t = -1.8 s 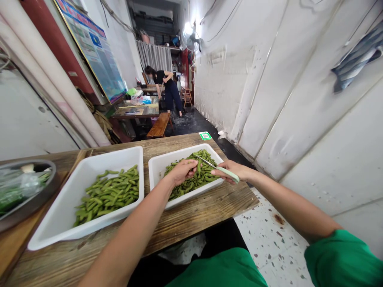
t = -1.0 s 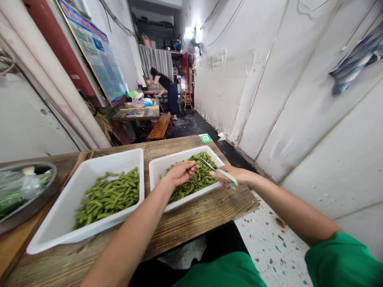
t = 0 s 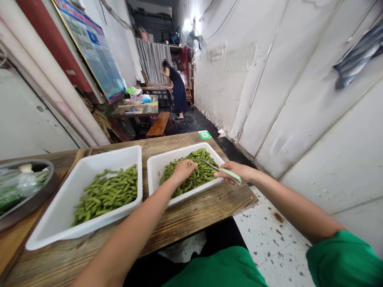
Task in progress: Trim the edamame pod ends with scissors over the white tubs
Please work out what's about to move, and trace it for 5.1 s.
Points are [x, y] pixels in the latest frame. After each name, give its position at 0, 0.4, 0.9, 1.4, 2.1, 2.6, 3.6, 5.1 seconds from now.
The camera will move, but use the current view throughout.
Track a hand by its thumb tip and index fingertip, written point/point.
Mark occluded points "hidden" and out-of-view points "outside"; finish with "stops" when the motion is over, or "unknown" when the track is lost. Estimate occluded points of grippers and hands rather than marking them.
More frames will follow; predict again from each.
scissors with pale green handles: [220, 170] [222, 171] [219, 172] [217, 171] [219, 171] [213, 175] [212, 175] [212, 166]
left hand: [197, 167]/[195, 169] [198, 172]/[197, 172] [201, 162]/[199, 165] [200, 164]/[195, 166] [202, 166]/[196, 169] [198, 168]/[195, 171] [201, 167]/[199, 166] [195, 157]/[193, 158]
right hand: [213, 176]/[224, 177] [215, 178]/[224, 178] [212, 178]/[220, 179] [213, 181]/[216, 176] [216, 181]/[218, 172] [208, 182]/[216, 179] [205, 182]/[214, 180] [203, 167]/[210, 176]

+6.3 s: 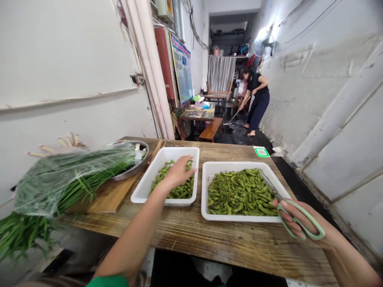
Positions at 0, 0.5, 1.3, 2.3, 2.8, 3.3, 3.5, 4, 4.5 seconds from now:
scissors with pale green handles: [284, 203] [289, 206] [293, 201] [280, 209] [267, 194] [256, 186] [256, 185] [256, 185] [259, 187]
green edamame pod: hidden hidden hidden [242, 184] [243, 180] [235, 171] stops
left hand: [196, 171]/[196, 161] [177, 177]/[180, 171] [225, 202]/[228, 197] [243, 190]/[240, 191] [248, 181]/[246, 182] [242, 174]/[240, 172] stops
right hand: [280, 204]/[275, 206] [285, 207]/[278, 209] [289, 201]/[278, 202] [275, 210]/[268, 212] [263, 196]/[260, 201] [251, 189]/[251, 182] [251, 190]/[251, 184] [251, 192]/[251, 188] [255, 192]/[260, 194]

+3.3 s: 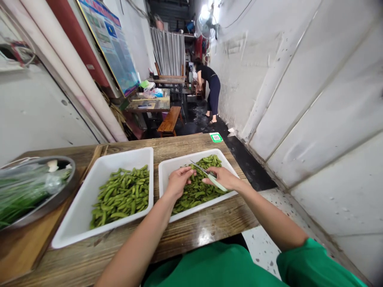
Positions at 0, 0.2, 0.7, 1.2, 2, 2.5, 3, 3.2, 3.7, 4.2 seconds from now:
scissors with pale green handles: [209, 177] [209, 177] [209, 177] [212, 178] [214, 176] [213, 181] [220, 180] [220, 180] [216, 181] [212, 182]
left hand: [195, 171]/[195, 169] [195, 170]/[194, 168] [197, 172]/[195, 171] [196, 172]/[194, 170] [193, 168]/[191, 167] [196, 173]/[195, 173] [204, 187]/[201, 188] [203, 193]/[204, 190] [198, 173]/[198, 174] [198, 172]/[199, 175]
right hand: [205, 182]/[206, 174] [204, 184]/[206, 176] [204, 186]/[206, 180] [208, 185]/[213, 183] [207, 182]/[208, 180] [208, 187]/[215, 188] [217, 187]/[219, 182] [217, 188]/[220, 183] [212, 188]/[213, 181] [207, 189]/[210, 183]

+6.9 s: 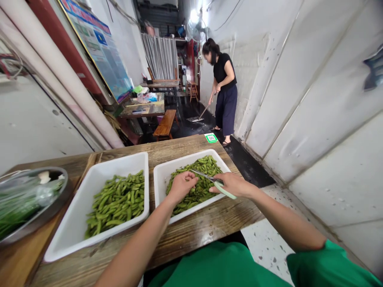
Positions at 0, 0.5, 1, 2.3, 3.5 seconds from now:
left hand: [198, 178]/[195, 181] [199, 180]/[198, 184] [191, 173]/[189, 175] [195, 182]/[196, 180] [147, 182]/[144, 183]
right hand: [211, 190]/[215, 186] [210, 191]/[215, 188] [211, 189]/[214, 184] [204, 188]/[212, 196] [215, 190]/[220, 191]

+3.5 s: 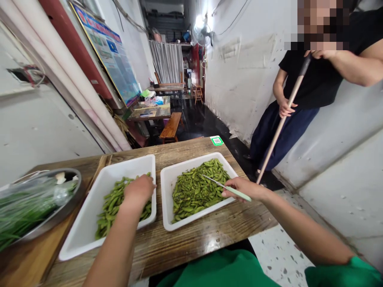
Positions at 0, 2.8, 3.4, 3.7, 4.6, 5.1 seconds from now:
scissors with pale green handles: [226, 187] [214, 176] [223, 185] [223, 191] [241, 190] [243, 196]
left hand: [155, 185]/[152, 185] [196, 172]/[192, 171] [198, 174]/[196, 171] [200, 177]/[197, 176] [206, 166]/[209, 166] [211, 164]/[209, 166]
right hand: [222, 194]/[227, 195] [211, 180]/[214, 180] [217, 192]/[223, 193] [215, 200]/[224, 200] [237, 190]/[233, 196] [239, 200]/[239, 204]

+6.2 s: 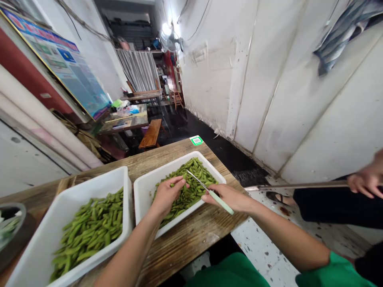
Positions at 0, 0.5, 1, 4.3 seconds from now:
scissors with pale green handles: [209, 192] [208, 192] [210, 194] [229, 168]
left hand: [187, 181]/[187, 177] [190, 186]/[192, 186] [183, 180]/[179, 183] [195, 178]/[195, 176]
right hand: [204, 200]/[211, 200] [200, 202]/[210, 203] [203, 203]/[213, 206] [222, 173]/[219, 172]

